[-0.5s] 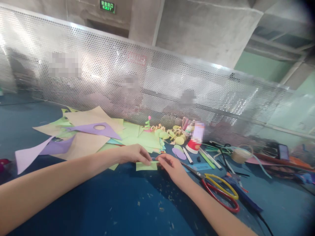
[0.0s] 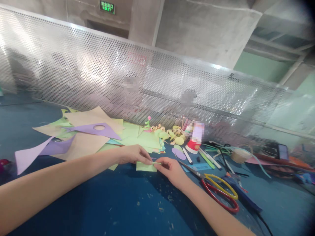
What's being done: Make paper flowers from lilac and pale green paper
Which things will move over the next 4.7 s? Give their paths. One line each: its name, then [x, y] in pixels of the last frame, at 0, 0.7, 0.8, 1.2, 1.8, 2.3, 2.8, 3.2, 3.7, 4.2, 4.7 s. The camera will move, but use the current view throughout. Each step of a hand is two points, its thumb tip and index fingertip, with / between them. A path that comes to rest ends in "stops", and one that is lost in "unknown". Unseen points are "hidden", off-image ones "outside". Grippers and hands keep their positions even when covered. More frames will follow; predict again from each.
left hand: [153, 164]/[152, 164] [153, 164]/[153, 164] [153, 165]/[153, 164] [152, 165]/[152, 164] [153, 167]/[152, 165] [153, 168]/[152, 165] [152, 166]/[152, 166] [151, 170]/[150, 168] [153, 165]/[152, 166] [152, 171]/[151, 170] [152, 169]/[149, 169]
right hand: [155, 165]/[154, 166] [155, 164]/[153, 166] [155, 165]/[153, 165] [155, 165]/[153, 164] [155, 165]/[154, 164] [155, 165]/[153, 165] [156, 163]/[154, 163] [155, 165]/[154, 165] [162, 154]/[157, 155] [155, 164]/[154, 167] [155, 165]/[154, 164]

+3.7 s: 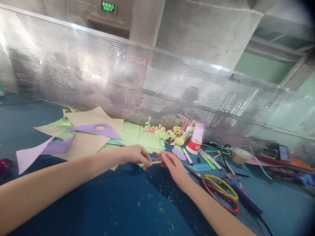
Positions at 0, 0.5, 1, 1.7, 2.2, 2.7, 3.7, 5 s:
small pale green paper rolled into a stem: [150, 163] [149, 168] [149, 167] [146, 171] [157, 158] [159, 155] [162, 158] [158, 158]
left hand: [154, 165]/[152, 166] [153, 172]/[152, 170] [152, 170]/[150, 169] [153, 175]/[151, 173] [158, 161]/[156, 164] [157, 158]/[154, 161] [159, 161]/[157, 165] [158, 167]/[159, 169]
right hand: [163, 155]/[158, 156] [156, 165]/[155, 167] [156, 165]/[154, 165] [154, 169]/[154, 172] [168, 151]/[163, 150] [199, 165]/[200, 167] [165, 161]/[163, 157] [161, 153]/[160, 155]

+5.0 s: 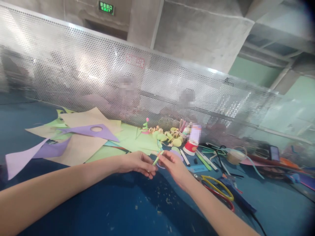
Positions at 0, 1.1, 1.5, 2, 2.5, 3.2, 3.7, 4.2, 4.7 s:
left hand: [156, 170]/[157, 172] [156, 160]/[152, 161] [157, 160]/[151, 162] [154, 164]/[151, 164] [152, 164]/[150, 164] [152, 160]/[150, 162] [149, 163]/[148, 164] [150, 163]/[149, 164] [153, 163]/[151, 164]
right hand: [159, 155]/[158, 157] [163, 154]/[162, 157] [162, 155]/[161, 157] [159, 159]/[159, 158] [158, 160]/[159, 158] [158, 157]/[158, 157] [157, 160]/[158, 158] [158, 161]/[159, 158] [155, 159]/[154, 163]

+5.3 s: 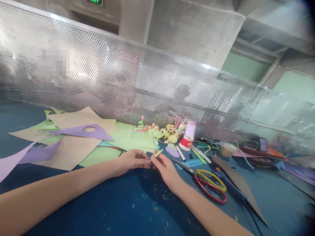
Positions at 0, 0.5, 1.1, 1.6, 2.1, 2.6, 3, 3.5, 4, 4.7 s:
small pale green paper rolled into a stem: [156, 155] [155, 156] [152, 158] [152, 157] [152, 156] [153, 150] [152, 150] [147, 155] [146, 158] [147, 158]
left hand: [150, 164]/[149, 162] [149, 162]/[149, 162] [147, 165]/[149, 158] [147, 165]/[150, 159] [146, 163]/[150, 159] [153, 153]/[159, 153] [152, 155]/[158, 154] [149, 145]/[151, 146] [147, 143]/[148, 145] [146, 144]/[147, 147]
right hand: [152, 157]/[150, 160] [152, 158]/[149, 158] [151, 159]/[147, 160] [151, 160]/[147, 163] [152, 158]/[146, 161] [152, 154]/[149, 158] [152, 155]/[149, 160] [149, 160]/[146, 165] stops

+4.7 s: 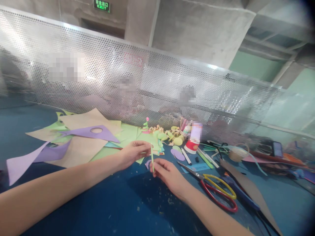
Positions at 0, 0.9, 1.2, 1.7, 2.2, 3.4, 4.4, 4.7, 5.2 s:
small pale green paper rolled into a stem: [153, 161] [164, 150] [165, 150] [158, 148] hidden [141, 141] stops
pale green rectangular paper sheet: [146, 140] [146, 140] [144, 143] [135, 135] [129, 134] [132, 158] [131, 162] stops
left hand: [152, 146]/[153, 149] [145, 145]/[144, 144] [141, 148]/[143, 145] [135, 128]/[135, 131] [131, 131]/[129, 130] [146, 156]/[148, 156] [147, 158]/[148, 158] stops
right hand: [154, 163]/[152, 169] [164, 153]/[163, 156] [165, 152]/[165, 156] [160, 153]/[160, 156] [150, 144]/[149, 143] [152, 152]/[153, 158] [153, 153]/[150, 157] [154, 153]/[152, 159] [150, 155]/[152, 160]

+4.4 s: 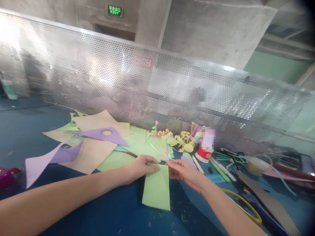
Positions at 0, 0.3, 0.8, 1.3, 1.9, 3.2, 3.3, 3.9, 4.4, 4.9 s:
pale green rectangular paper sheet: [157, 187] [156, 188] [157, 186] [155, 190] [154, 192] [155, 193] [155, 193] [154, 193] [154, 195] [153, 196]
left hand: [161, 168]/[161, 168] [161, 168]/[161, 168] [160, 168]/[161, 168] [161, 168]/[161, 170] [162, 170]/[161, 172] [161, 171]/[160, 172] [161, 171]/[161, 172] [161, 172]/[160, 172] [162, 172]/[161, 175] [164, 174]/[162, 173]
right hand: [167, 163]/[163, 167] [168, 164]/[166, 169] [164, 165]/[165, 170] [163, 166]/[164, 171] [161, 170]/[164, 172] [163, 172]/[165, 173] [162, 173]/[164, 173] [164, 170]/[164, 173] [163, 176]/[166, 174] [160, 180]/[164, 176]

